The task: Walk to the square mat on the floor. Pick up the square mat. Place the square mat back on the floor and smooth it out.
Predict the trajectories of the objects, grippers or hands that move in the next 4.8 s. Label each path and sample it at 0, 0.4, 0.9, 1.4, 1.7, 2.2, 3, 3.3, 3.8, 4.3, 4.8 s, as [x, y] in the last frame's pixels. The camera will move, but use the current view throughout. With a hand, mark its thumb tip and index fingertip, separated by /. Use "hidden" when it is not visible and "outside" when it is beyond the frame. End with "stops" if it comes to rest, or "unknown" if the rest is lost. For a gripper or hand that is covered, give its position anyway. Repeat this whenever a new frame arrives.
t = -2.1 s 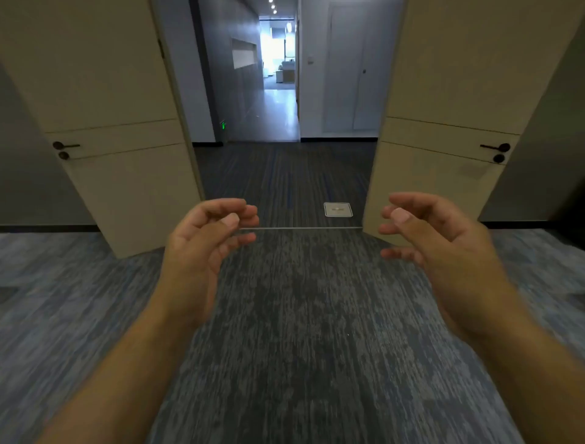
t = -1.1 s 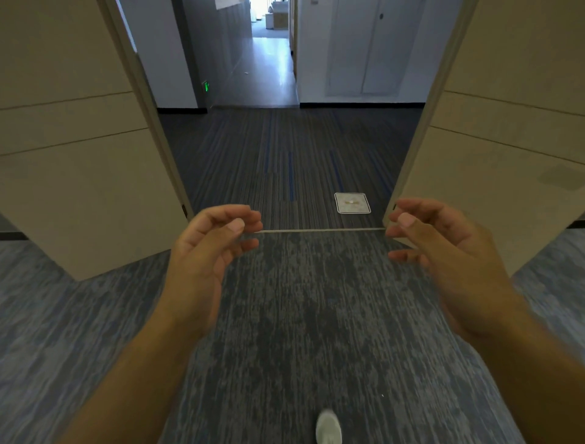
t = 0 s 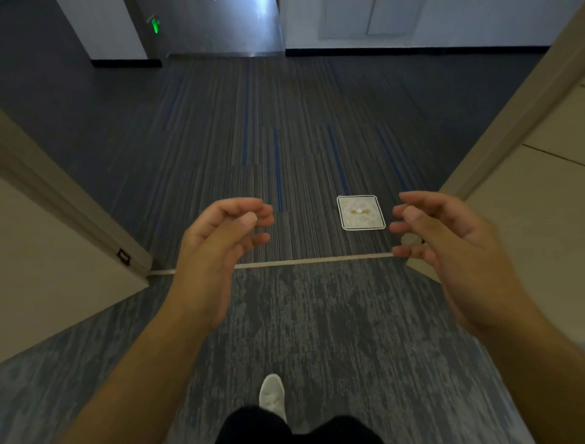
square floral mat with green border: [360, 212] [360, 212] [360, 212] [360, 212] [360, 212] [360, 212] [359, 211] [362, 207] [358, 208] [337, 191] [318, 177]
small round white cap: [359, 211] [359, 211] [359, 211] [359, 211] [359, 211] [359, 211] [359, 211] [360, 206] [357, 208] [335, 190] [317, 176]
left hand: [252, 211]/[264, 199] [316, 111]/[320, 108] [369, 66]/[374, 63] [373, 61]/[376, 60] [375, 79]/[378, 78] [358, 162]/[357, 163] [346, 204]/[339, 208] [344, 200]/[349, 203] [349, 204]/[357, 205] [320, 187]/[331, 185] [298, 169]/[312, 170]
right hand: [414, 201]/[402, 188] [409, 111]/[406, 104] [434, 62]/[431, 58] [420, 64]/[419, 60] [411, 80]/[411, 77] [382, 158]/[382, 157] [373, 206]/[378, 211] [377, 202]/[374, 204] [365, 204]/[362, 206] [348, 180]/[340, 185] [331, 165]/[321, 172]

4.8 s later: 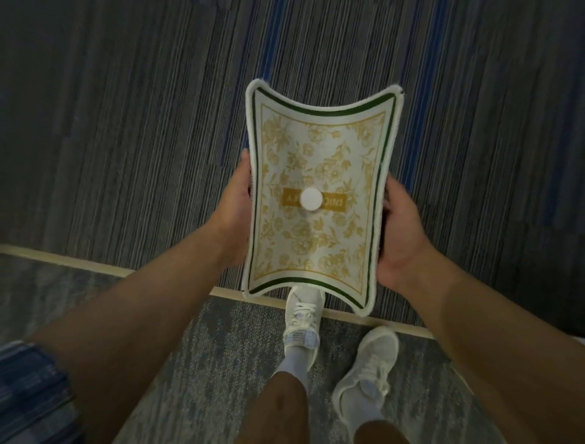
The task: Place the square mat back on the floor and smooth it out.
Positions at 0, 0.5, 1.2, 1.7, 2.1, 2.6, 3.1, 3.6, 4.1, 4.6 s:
square floral mat with green border: [316, 198] [301, 278] [99, 282] outside outside outside outside [30, 196] [33, 199] [34, 198]
small round white cap: [311, 199] [298, 275] [100, 281] outside outside outside outside [28, 196] stops
left hand: [243, 151]/[299, 171] [238, 221]/[291, 245] [24, 225]/[78, 251] outside outside outside outside outside/[2, 178] outside outside
right hand: [382, 169]/[333, 180] [370, 247]/[318, 255] [156, 260]/[126, 256] [15, 208]/outside outside outside [31, 190]/[22, 192] [61, 192]/[62, 195] [68, 197]/[83, 206] [63, 194]/[76, 193]

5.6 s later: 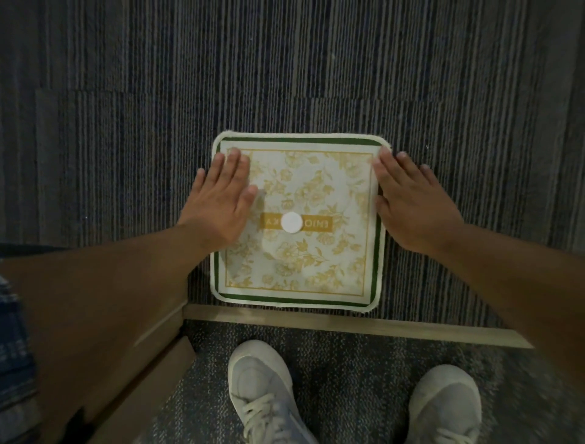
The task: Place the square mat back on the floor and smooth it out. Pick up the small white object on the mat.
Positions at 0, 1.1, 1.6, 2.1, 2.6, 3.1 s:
left hand: [251, 183]/[239, 151] [327, 318]/[322, 268] [231, 318]/[221, 284] [327, 299]/[327, 261] [230, 264]/[241, 260] [264, 196]/[298, 217]
right hand: [375, 190]/[380, 152] [305, 327]/[288, 276] [366, 323]/[352, 280] [308, 315]/[291, 273] [345, 271]/[335, 242] [300, 230]/[297, 208]

